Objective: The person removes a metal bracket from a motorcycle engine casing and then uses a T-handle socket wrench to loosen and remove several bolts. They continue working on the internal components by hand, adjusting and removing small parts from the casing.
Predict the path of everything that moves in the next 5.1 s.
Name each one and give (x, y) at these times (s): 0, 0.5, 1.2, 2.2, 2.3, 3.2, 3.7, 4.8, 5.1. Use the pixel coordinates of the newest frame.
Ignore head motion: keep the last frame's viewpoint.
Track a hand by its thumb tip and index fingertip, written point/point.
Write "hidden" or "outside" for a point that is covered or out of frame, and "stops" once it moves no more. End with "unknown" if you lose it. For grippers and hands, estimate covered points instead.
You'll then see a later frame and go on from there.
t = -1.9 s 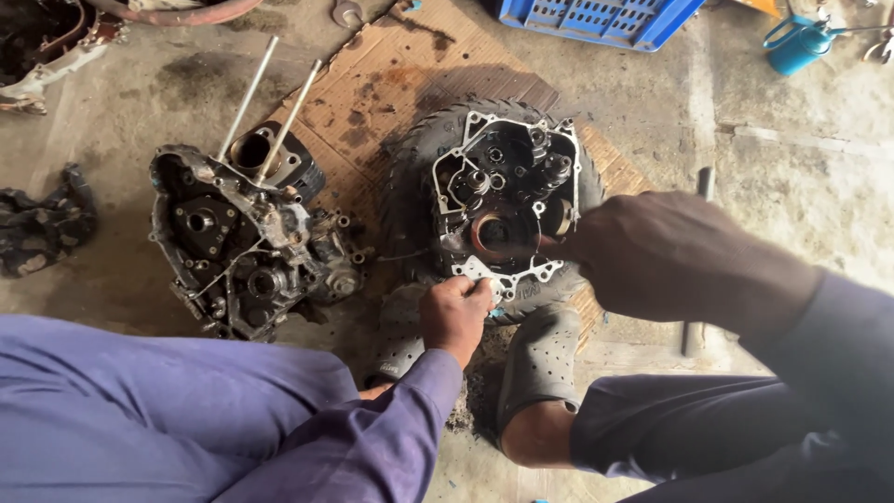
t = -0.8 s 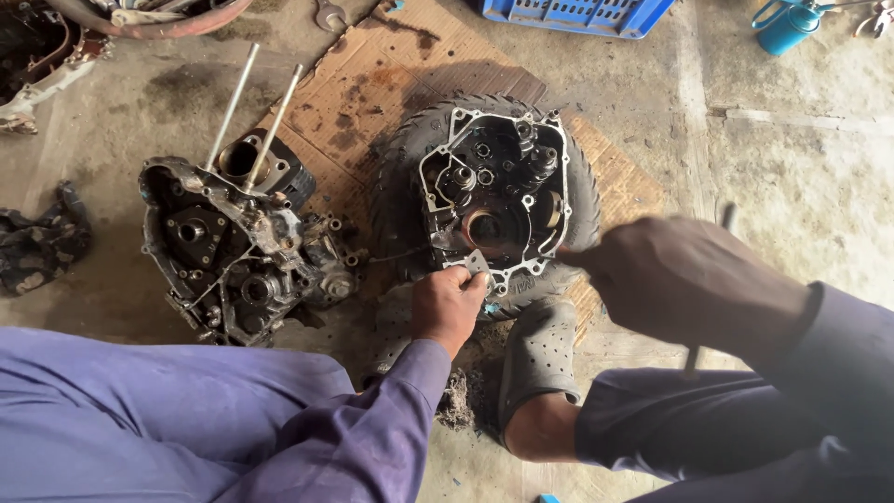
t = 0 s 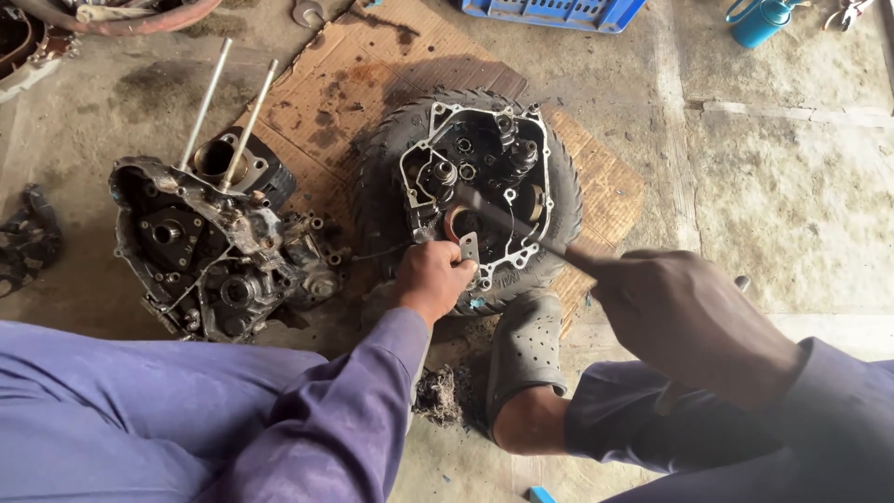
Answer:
T-handle socket wrench: (580, 261) (583, 268) (576, 265) (576, 262) (585, 237) (583, 246) (562, 269) (591, 233) (642, 217)
small flat metal bracket plate: (468, 251) (464, 253) (457, 268) (462, 278) (478, 297) (460, 268) (465, 278) (490, 299) (452, 258)
left hand: (472, 261)/(457, 271) (472, 267)/(458, 276) (469, 274)/(468, 291) (462, 278)/(467, 285) (472, 287)/(475, 297) (470, 269)/(470, 284) (472, 274)/(472, 290) (496, 300)/(495, 312) (458, 261)/(459, 273)
right hand: (599, 289)/(581, 272) (593, 284)/(568, 264) (604, 280)/(549, 258) (607, 268)/(537, 260) (617, 252)/(554, 235) (606, 250)/(549, 239) (586, 265)/(521, 254) (613, 237)/(561, 227) (643, 221)/(590, 202)

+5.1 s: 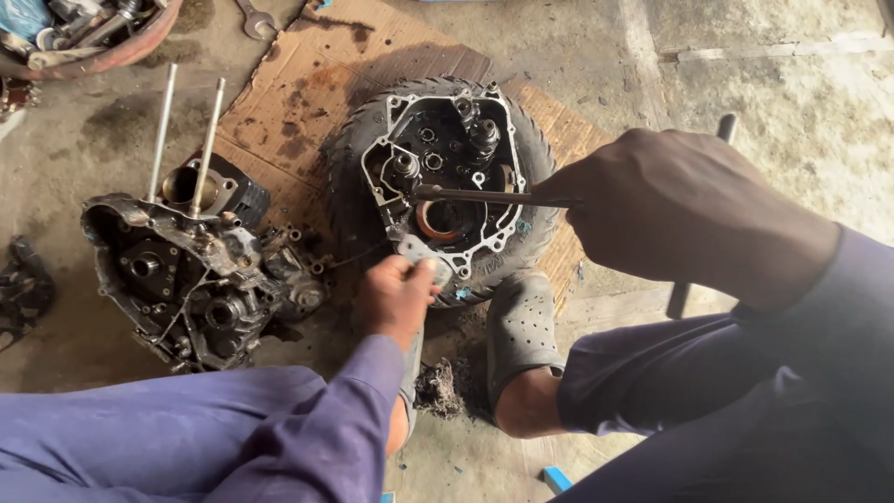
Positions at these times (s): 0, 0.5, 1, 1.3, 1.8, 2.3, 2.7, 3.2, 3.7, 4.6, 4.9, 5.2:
T-handle socket wrench: (559, 201) (601, 173) (643, 153) (688, 188) (592, 242) (527, 204) stops
small flat metal bracket plate: (425, 258) (471, 251) (492, 249) (452, 224) (469, 174) (487, 228) (514, 231) (523, 222) (520, 225) (490, 231) (491, 222) (500, 227)
left hand: (431, 261)/(433, 272) (470, 245)/(464, 253) (474, 251)/(484, 252) (437, 240)/(442, 225) (453, 188)/(432, 197) (487, 220)/(489, 213) (438, 175)/(436, 181) (449, 169)/(434, 166) (464, 163)/(437, 160) stops
right hand: (583, 200)/(533, 188) (630, 191)/(594, 175) (672, 180)/(656, 157) (702, 207)/(707, 201) (599, 255)/(606, 256) (507, 221)/(509, 214) (508, 226)/(518, 220) (501, 229)/(512, 227) (506, 230)/(508, 226) (486, 238)/(490, 227) (481, 232)/(491, 218) (479, 242)/(489, 225)

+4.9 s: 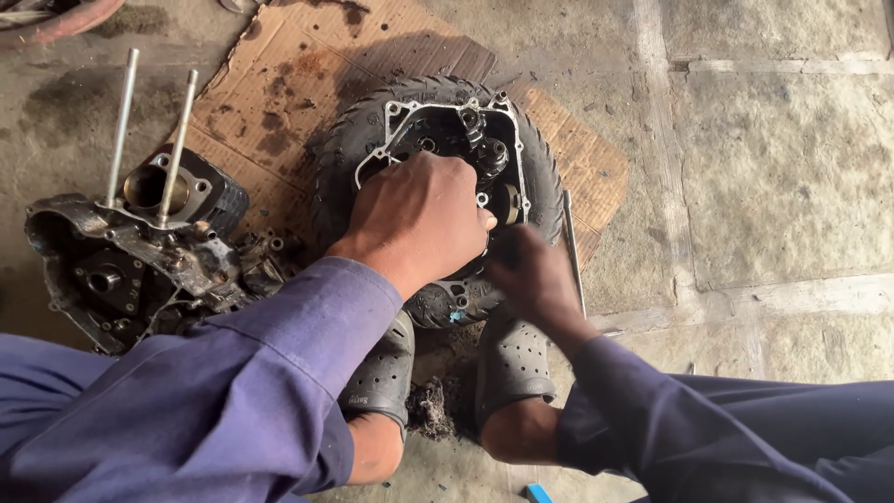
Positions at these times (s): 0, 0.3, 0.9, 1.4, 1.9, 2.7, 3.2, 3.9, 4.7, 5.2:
small flat metal bracket plate: (503, 251) (511, 256) (522, 247) (473, 286) (506, 266) (480, 269) (477, 265) (488, 258) (498, 257) (472, 270)
left hand: (492, 212)/(457, 206) (489, 211)/(457, 205) (485, 210)/(451, 204) (483, 205)/(457, 198) (487, 213)/(458, 205) (483, 213)/(451, 206) (481, 215)/(453, 204) (474, 214)/(452, 206) (459, 209)/(451, 208) (454, 207)/(451, 206)
right hand: (492, 263)/(502, 246) (488, 271)/(499, 252) (496, 264)/(507, 254) (475, 288)/(493, 267) (493, 277)/(511, 264) (472, 279)/(476, 265) (469, 278)/(464, 259) (489, 276)/(486, 259) (481, 281)/(494, 261) (466, 292)/(474, 280)

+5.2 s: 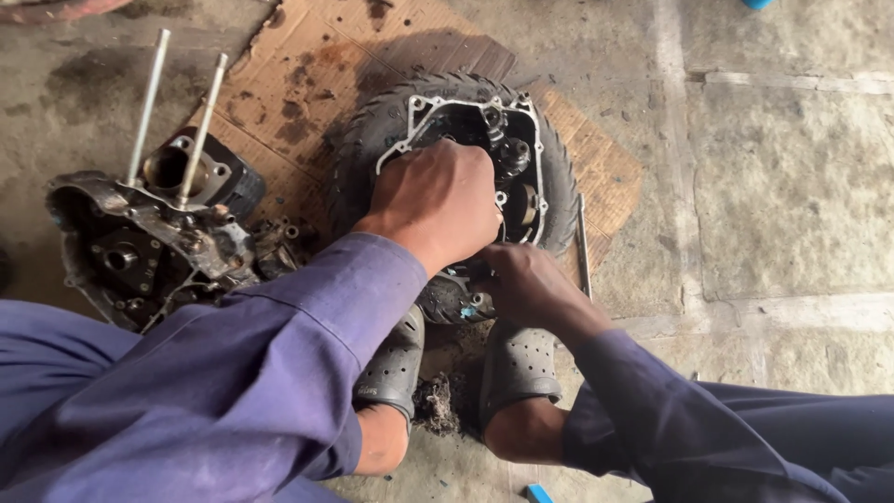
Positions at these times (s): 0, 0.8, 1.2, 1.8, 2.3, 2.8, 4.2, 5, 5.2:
small flat metal bracket plate: (481, 267) (514, 264) (507, 272) (504, 272) (506, 270) (505, 269) (504, 265) (509, 267) (511, 268)
left hand: (470, 202)/(466, 201) (477, 191)/(470, 186) (485, 189)/(478, 185) (483, 201)/(466, 191) (478, 189)/(468, 184) (481, 187)/(474, 185) (470, 192)/(464, 193) stops
right hand: (475, 288)/(482, 277) (498, 272)/(502, 266) (487, 278)/(489, 273) (485, 279)/(491, 275) (487, 274)/(489, 277) (487, 275)/(489, 271) (489, 282)/(497, 272) (490, 273)/(498, 261) (492, 272)/(502, 262)

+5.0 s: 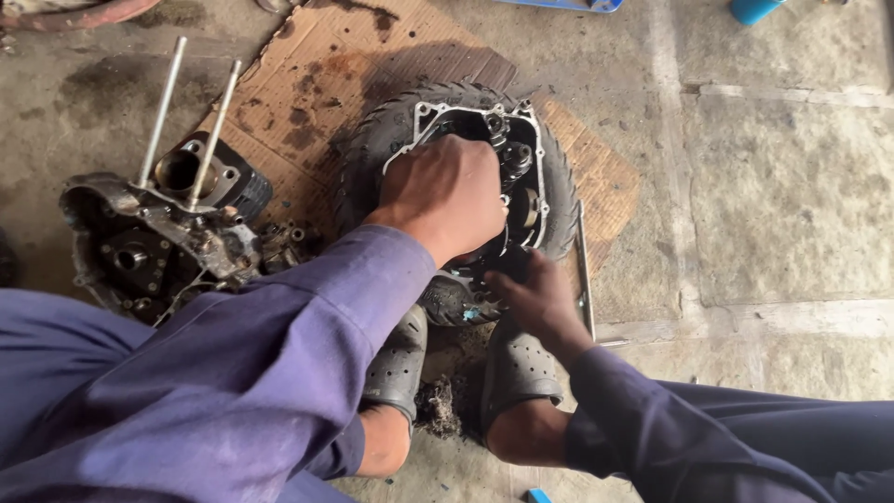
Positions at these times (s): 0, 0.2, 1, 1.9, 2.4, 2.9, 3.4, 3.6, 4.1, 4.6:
small flat metal bracket plate: (511, 265) (514, 266) (508, 271) (518, 276) (514, 278) (517, 273) (491, 283) (497, 281) (507, 277) (522, 277)
left hand: (476, 192)/(471, 192) (479, 194)/(473, 191) (477, 195)/(465, 192) (471, 199)/(457, 194) (461, 193)/(455, 191) (459, 184)/(448, 179) (463, 175)/(452, 168) (467, 177)/(453, 170) (468, 179)/(453, 170) (468, 190)/(455, 185)
right hand: (493, 271)/(500, 260) (495, 271)/(504, 261) (494, 269)/(503, 263) (493, 277)/(499, 278) (489, 277)/(492, 274) (493, 274)/(500, 270) (480, 278)/(487, 279) (479, 282)/(486, 280) (489, 273)/(496, 274) (498, 277)/(503, 270)

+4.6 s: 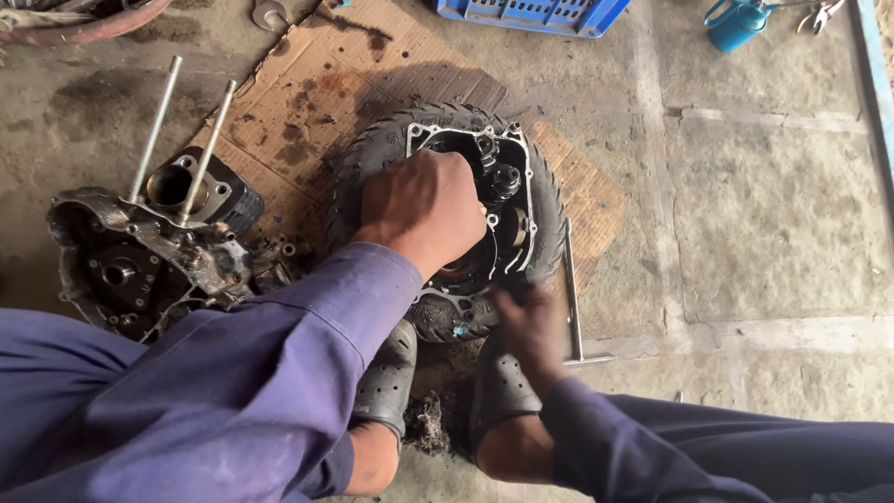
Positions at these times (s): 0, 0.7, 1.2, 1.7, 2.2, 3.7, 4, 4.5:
small flat metal bracket plate: (514, 289) (546, 264) (537, 271) (579, 255) (541, 234) (483, 327) (475, 322) (470, 306)
left hand: (463, 204)/(449, 199) (457, 203)/(451, 202) (462, 201)/(457, 200) (461, 199)/(452, 197) (471, 208)/(461, 202) (468, 200)/(459, 194) (463, 196)/(452, 190) (458, 169)/(451, 172)
right hand: (490, 290)/(495, 282) (527, 266)/(534, 265) (530, 270)/(530, 265) (551, 255)/(551, 252) (527, 242)/(527, 238) (474, 321)/(469, 347) (464, 312)/(457, 337) (454, 314)/(458, 308)

